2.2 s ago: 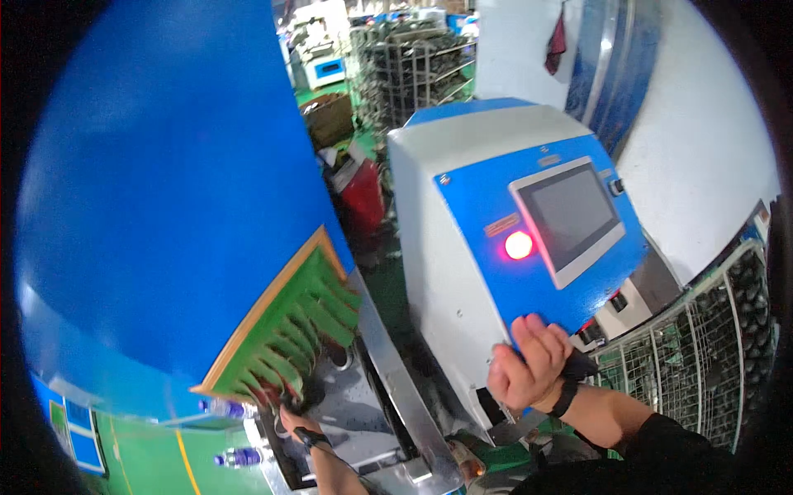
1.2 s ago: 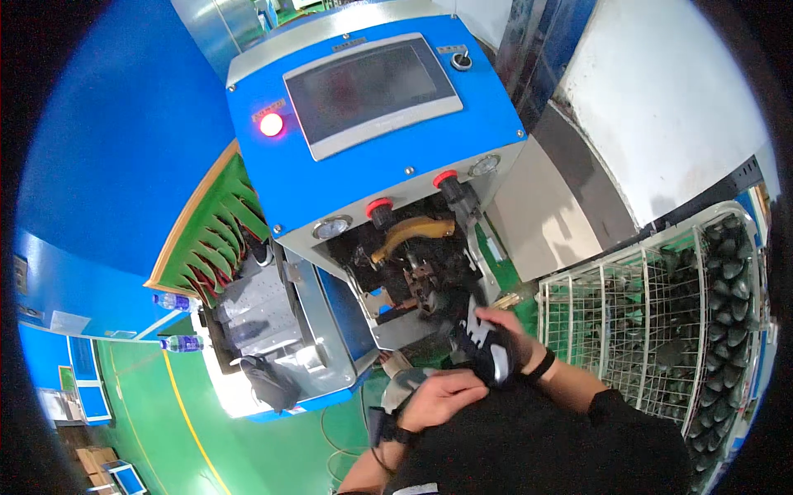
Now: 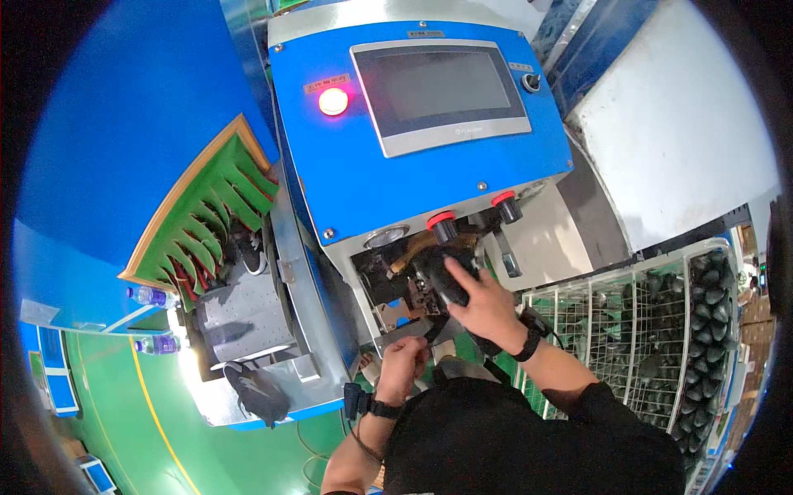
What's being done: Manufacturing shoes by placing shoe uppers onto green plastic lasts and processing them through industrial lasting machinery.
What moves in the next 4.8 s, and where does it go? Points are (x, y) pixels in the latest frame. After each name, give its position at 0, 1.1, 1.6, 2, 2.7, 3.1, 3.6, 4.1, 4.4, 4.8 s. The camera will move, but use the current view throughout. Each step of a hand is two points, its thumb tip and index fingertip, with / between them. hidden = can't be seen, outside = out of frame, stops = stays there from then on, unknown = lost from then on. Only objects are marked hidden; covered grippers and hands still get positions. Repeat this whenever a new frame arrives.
black sneaker with white trim: (258, 394) (258, 394) (258, 394) (258, 394) hidden hidden hidden (240, 395) (269, 435) outside
black sneaker with white trim: (456, 287) hidden hidden (483, 359) (453, 356) (452, 366) (451, 380) (264, 384) (288, 418) outside
green plastic shoe last: hidden hidden (477, 291) (477, 291) (581, 292) (643, 330) hidden hidden hidden hidden
left hand: (421, 340)/(425, 350) (607, 378)/(606, 385) (408, 364)/(416, 371) (466, 370)/(463, 365) (425, 360)/(428, 359) (446, 344)/(446, 349) (409, 404)/(409, 395) (292, 405)/(284, 407) (313, 440)/(305, 442) outside
right hand: (456, 306)/(455, 257) (469, 392)/(476, 369) (520, 322)/(514, 302) (544, 341)/(535, 331) (579, 314)/(594, 291) (630, 323)/(642, 323) (650, 328)/(651, 321) (481, 334)/(475, 320) (449, 324)/(442, 312) (415, 350)/(400, 346)

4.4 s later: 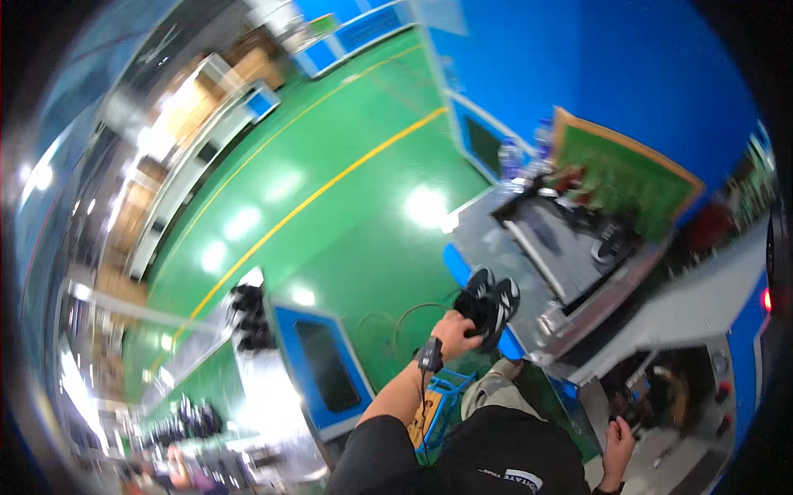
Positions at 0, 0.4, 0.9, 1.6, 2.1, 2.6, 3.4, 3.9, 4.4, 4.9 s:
black sneaker with white trim: (475, 297) (251, 417) hidden hidden hidden hidden hidden hidden hidden hidden
black sneaker with white trim: (498, 312) (254, 395) hidden hidden hidden hidden hidden hidden hidden hidden
black sneaker with white trim: (611, 241) (611, 241) (611, 241) (595, 242) (641, 378) (628, 476) (647, 422) (608, 465) (629, 467) (654, 410)
left hand: (477, 340)/(468, 331) (258, 425)/(250, 423) (519, 303)/(518, 291) (586, 250)/(585, 238) (622, 364)/(612, 363) (611, 425)/(595, 433) (571, 403)/(567, 402) (597, 450)/(591, 436) (595, 446)/(598, 441) (579, 418)/(575, 413)
right hand: (611, 426)/(617, 416) (591, 408)/(592, 394) (721, 331)/(742, 307) (710, 333)/(722, 321) (635, 386)/(673, 375) (627, 477)/(643, 454) (629, 422)/(668, 406) (616, 463)/(627, 447) (626, 467)/(654, 450) (639, 411)/(673, 395)

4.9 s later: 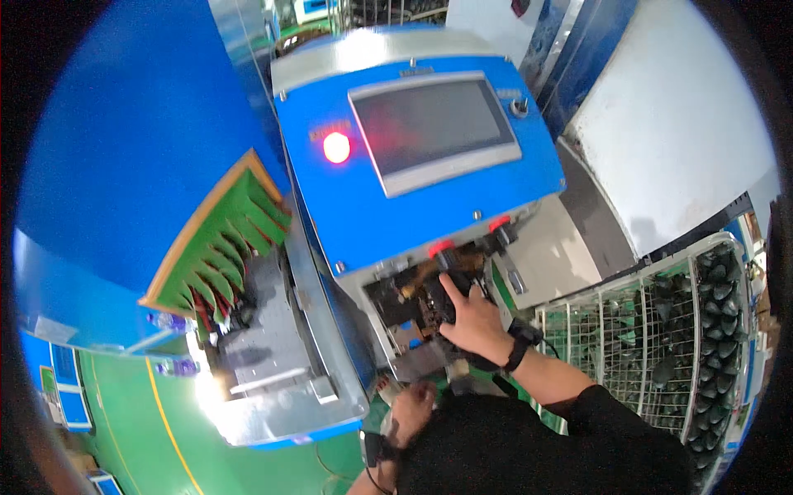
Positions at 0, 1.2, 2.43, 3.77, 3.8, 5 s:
black sneaker with white trim: (456, 303) (469, 408) (379, 421) (272, 418) stops
black sneaker with white trim: hidden hidden hidden (294, 334) (307, 343) (471, 312)
left hand: (433, 389)/(429, 386) (440, 379)/(452, 385) (341, 440)/(336, 426) (302, 362)/(317, 355) (312, 371)/(328, 363) (434, 362)/(439, 368)
right hand: (448, 324)/(448, 275) (456, 346)/(445, 331) (627, 315)/(634, 310) (371, 328)/(368, 293) (376, 347)/(373, 314) (467, 321)/(466, 275)

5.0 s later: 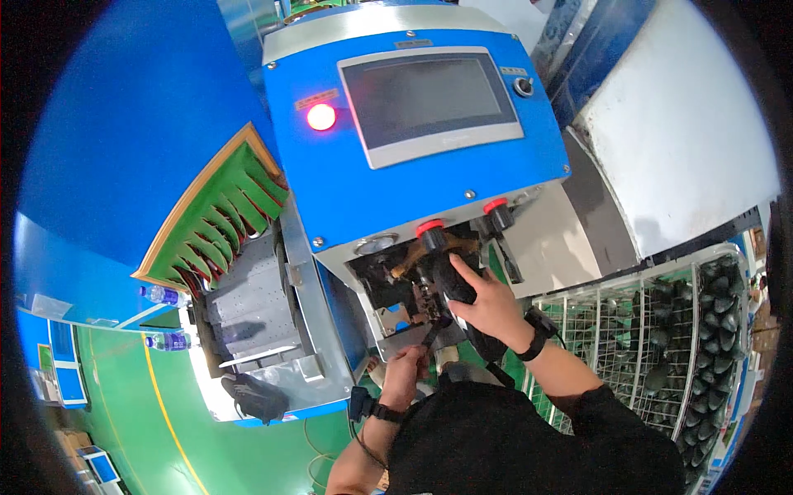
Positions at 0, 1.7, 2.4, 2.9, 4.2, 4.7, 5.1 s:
black sneaker with white trim: (461, 297) (439, 379) (374, 382) (324, 380) hidden hidden hidden
green plastic shoe last: hidden (590, 341) (651, 359) hidden hidden hidden hidden
green plastic shoe last: (657, 377) (657, 377) (657, 377) (657, 377) (657, 377) (657, 377) (645, 399)
left hand: (420, 346)/(425, 352) (408, 373)/(414, 372) (449, 377)/(444, 379) (320, 430)/(310, 420) outside (356, 388)/(356, 382) (436, 372)/(425, 366)
right hand: (455, 306)/(457, 257) (570, 373)/(593, 350) (649, 358)/(651, 359) (635, 352)/(646, 351) (449, 362)/(442, 352) (589, 378)/(600, 368) (636, 401)/(643, 408)

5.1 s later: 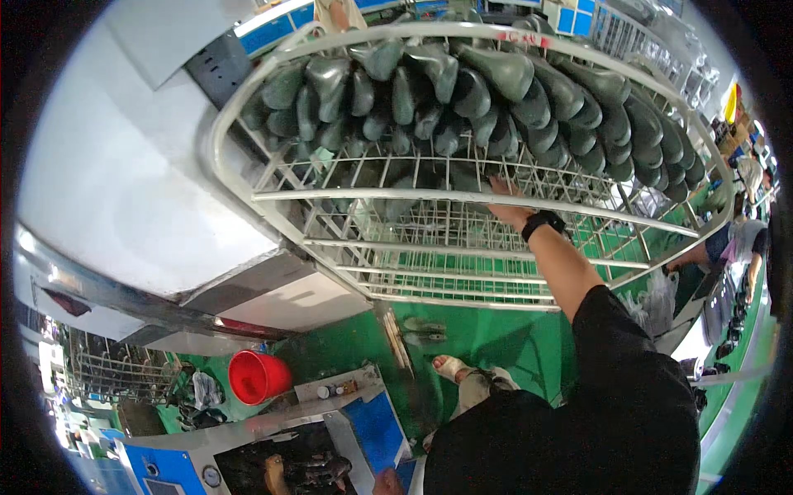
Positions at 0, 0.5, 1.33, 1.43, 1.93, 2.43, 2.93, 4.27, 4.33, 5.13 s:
black sneaker with white trim: hidden hidden hidden hidden hidden hidden outside outside outside (311, 493)
green plastic shoe last: (473, 186) (462, 308) hidden hidden hidden hidden hidden hidden hidden hidden
left hand: (389, 477)/(387, 476) (419, 455)/(419, 455) (413, 480)/(408, 481) (404, 472)/(400, 472) (421, 464)/(415, 459) (419, 466)/(416, 465) outside outside outside outside/(383, 491)
right hand: (471, 208)/(485, 187) (503, 342)/(496, 326) (436, 336)/(433, 334) (428, 299)/(425, 288) (418, 205)/(423, 197) (422, 214)/(428, 206) (285, 493)/(276, 493) outside outside (319, 475)/(286, 457)

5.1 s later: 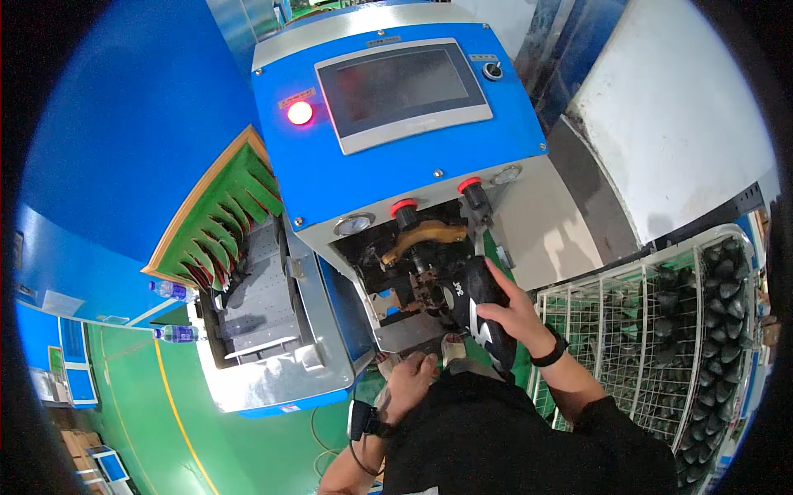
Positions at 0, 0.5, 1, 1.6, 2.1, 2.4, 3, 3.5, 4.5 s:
black sneaker with white trim: (486, 312) (429, 268) (436, 267) (455, 386) (456, 347) (522, 365) (344, 379) (266, 374) (237, 371)
black sneaker with white trim: hidden hidden hidden hidden hidden hidden hidden (232, 277) (393, 349)
green plastic shoe last: hidden hidden hidden (447, 301) (636, 350) (657, 389) hidden hidden hidden
left hand: (427, 354)/(428, 363) (390, 362)/(394, 370) (390, 340)/(395, 347) (432, 356)/(442, 367) (409, 330)/(406, 343) (487, 345)/(472, 353) (322, 400)/(318, 385) (252, 346)/(242, 346) (379, 384)/(373, 365)
right hand: (483, 307)/(486, 261) (423, 282)/(429, 237) (423, 285)/(441, 238) (455, 340)/(470, 314) (612, 366)/(631, 365) (652, 379)/(662, 387) (611, 302)/(610, 295) (331, 222)/(337, 178) (380, 338)/(372, 327)

